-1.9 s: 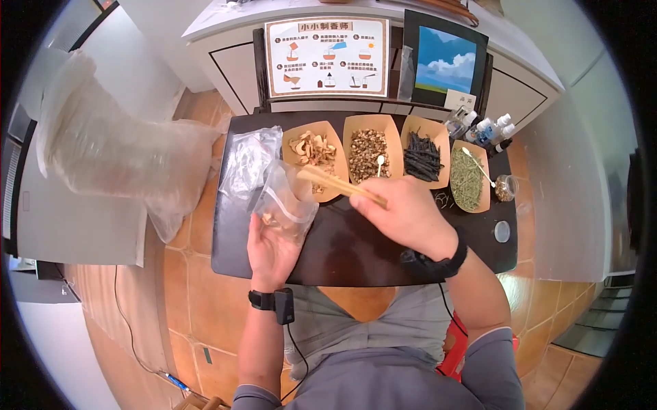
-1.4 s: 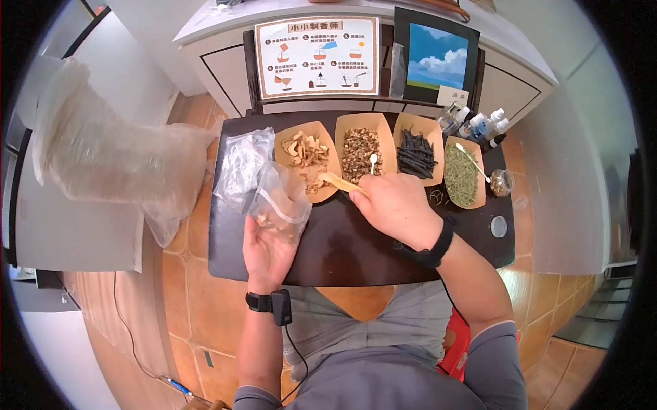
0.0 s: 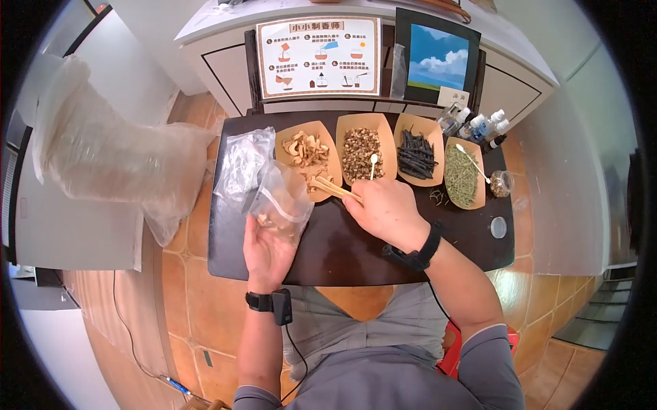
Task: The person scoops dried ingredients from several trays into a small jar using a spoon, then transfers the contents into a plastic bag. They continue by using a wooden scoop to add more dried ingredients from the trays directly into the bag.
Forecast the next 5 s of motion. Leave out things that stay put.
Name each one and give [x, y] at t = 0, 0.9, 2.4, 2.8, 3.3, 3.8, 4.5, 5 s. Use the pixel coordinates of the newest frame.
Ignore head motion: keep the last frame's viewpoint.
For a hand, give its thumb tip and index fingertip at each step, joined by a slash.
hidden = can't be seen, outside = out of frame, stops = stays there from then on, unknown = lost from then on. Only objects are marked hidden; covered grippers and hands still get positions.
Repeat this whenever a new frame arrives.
wooden tongs: [342, 193] [339, 184] [333, 158] [336, 153] [337, 162] [332, 153] [323, 155] [330, 147]
right hand: [347, 199]/[361, 204] [355, 194]/[368, 202] [337, 171]/[351, 176] [342, 167]/[355, 171] [347, 169]/[360, 176] [342, 159]/[356, 166] [337, 158]/[348, 172] [348, 153]/[356, 164]

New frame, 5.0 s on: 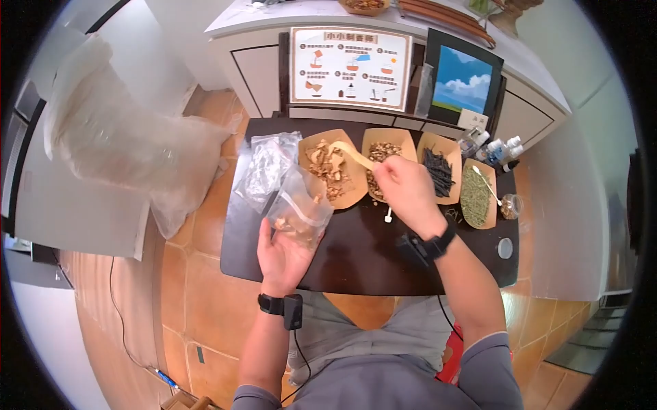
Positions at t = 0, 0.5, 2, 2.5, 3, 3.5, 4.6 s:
wooden tongs: [359, 158] [351, 206] [341, 188] [303, 203] [314, 180] [377, 180] [356, 166]
small clear zip bag of dried slices: [300, 208] [301, 208] [327, 231] [331, 257] [313, 228] [308, 218] [310, 215]
left hand: [263, 218]/[294, 199] [265, 219]/[297, 200] [301, 223]/[321, 223] [351, 278]/[295, 218] [336, 248]/[282, 203] [327, 243]/[278, 201] [326, 239]/[285, 201]
right hand: [377, 166]/[383, 177] [370, 211]/[381, 220] [350, 215]/[351, 203] [329, 229]/[319, 221] [332, 199]/[333, 202] [389, 195]/[399, 206] [367, 176]/[374, 186]

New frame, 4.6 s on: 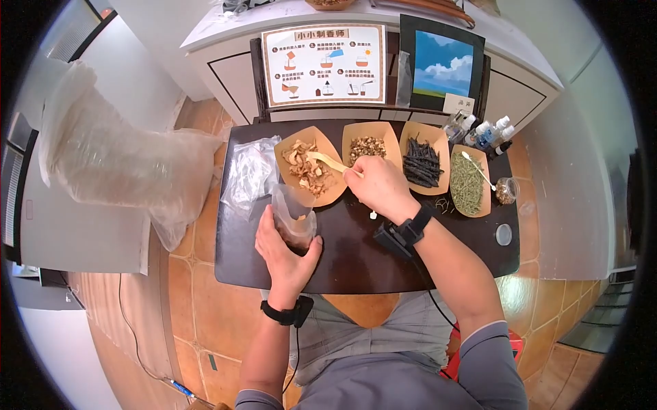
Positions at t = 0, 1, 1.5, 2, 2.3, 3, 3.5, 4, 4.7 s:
wooden tongs: [336, 165] [342, 172] [338, 205] [345, 201] [354, 206] [351, 200] [336, 215] [359, 195] [344, 177]
right hand: [347, 174]/[356, 182] [356, 183]/[366, 188] [351, 213]/[364, 220] [363, 214]/[378, 214] [385, 217]/[383, 209] [378, 208]/[377, 203] [361, 231]/[363, 230] [373, 208]/[388, 210] [356, 183]/[368, 189]

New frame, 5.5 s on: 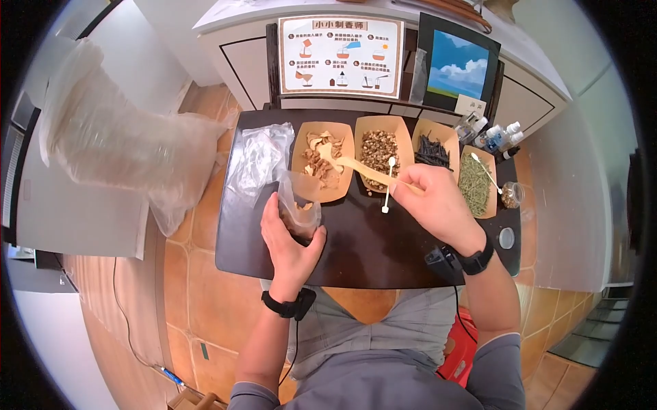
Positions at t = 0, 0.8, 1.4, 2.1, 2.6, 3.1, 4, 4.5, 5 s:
wooden tongs: [376, 175] [356, 194] [341, 148] [333, 147] [334, 150] [347, 151] [335, 159] [362, 181] [335, 162]
right hand: [395, 187]/[400, 192] [370, 206]/[379, 208] [355, 156]/[366, 170] [347, 157]/[355, 166] [345, 158]/[353, 164] [356, 162]/[365, 170] [356, 176]/[357, 178] [378, 194]/[383, 197] [349, 174]/[364, 176]

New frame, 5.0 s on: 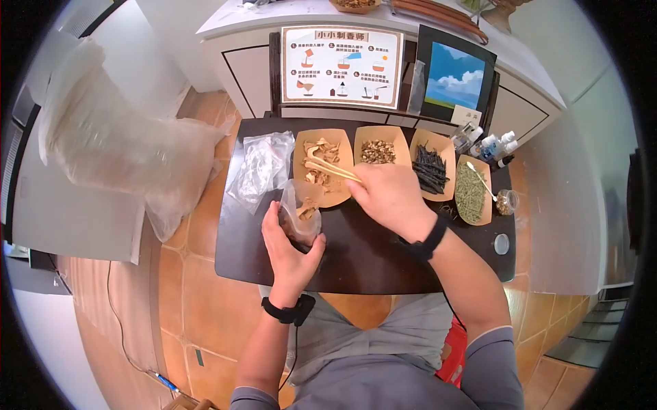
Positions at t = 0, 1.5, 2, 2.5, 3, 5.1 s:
wooden tongs: [336, 170] [335, 179] [348, 173] [358, 169] [352, 171] [353, 178]
right hand: [349, 182]/[364, 184] [349, 194]/[361, 196] [361, 191]/[372, 194] [370, 183]/[381, 188] [365, 184]/[375, 188] [364, 192]/[371, 198]

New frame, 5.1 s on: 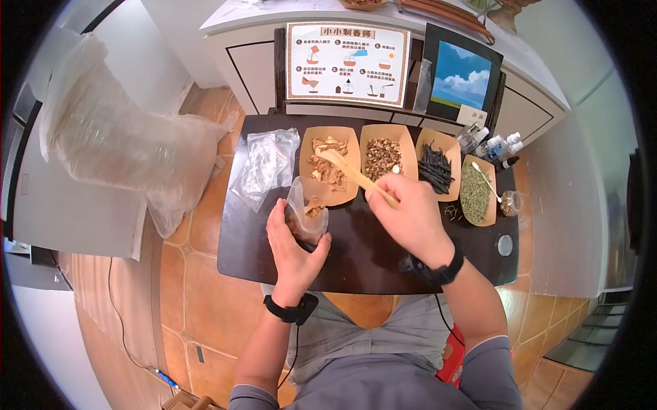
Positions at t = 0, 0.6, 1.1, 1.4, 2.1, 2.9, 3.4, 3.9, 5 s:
wooden tongs: [359, 177] [370, 181] [363, 152] [355, 149] [359, 156] [348, 155] [359, 160] [369, 167] [357, 155]
right hand: [370, 191]/[377, 198] [378, 194]/[391, 199] [372, 163]/[383, 166] [365, 159]/[378, 159] [369, 167]/[381, 169] [370, 165]/[372, 165] [370, 171]/[379, 173] [382, 178]/[386, 179] [366, 167]/[380, 172]

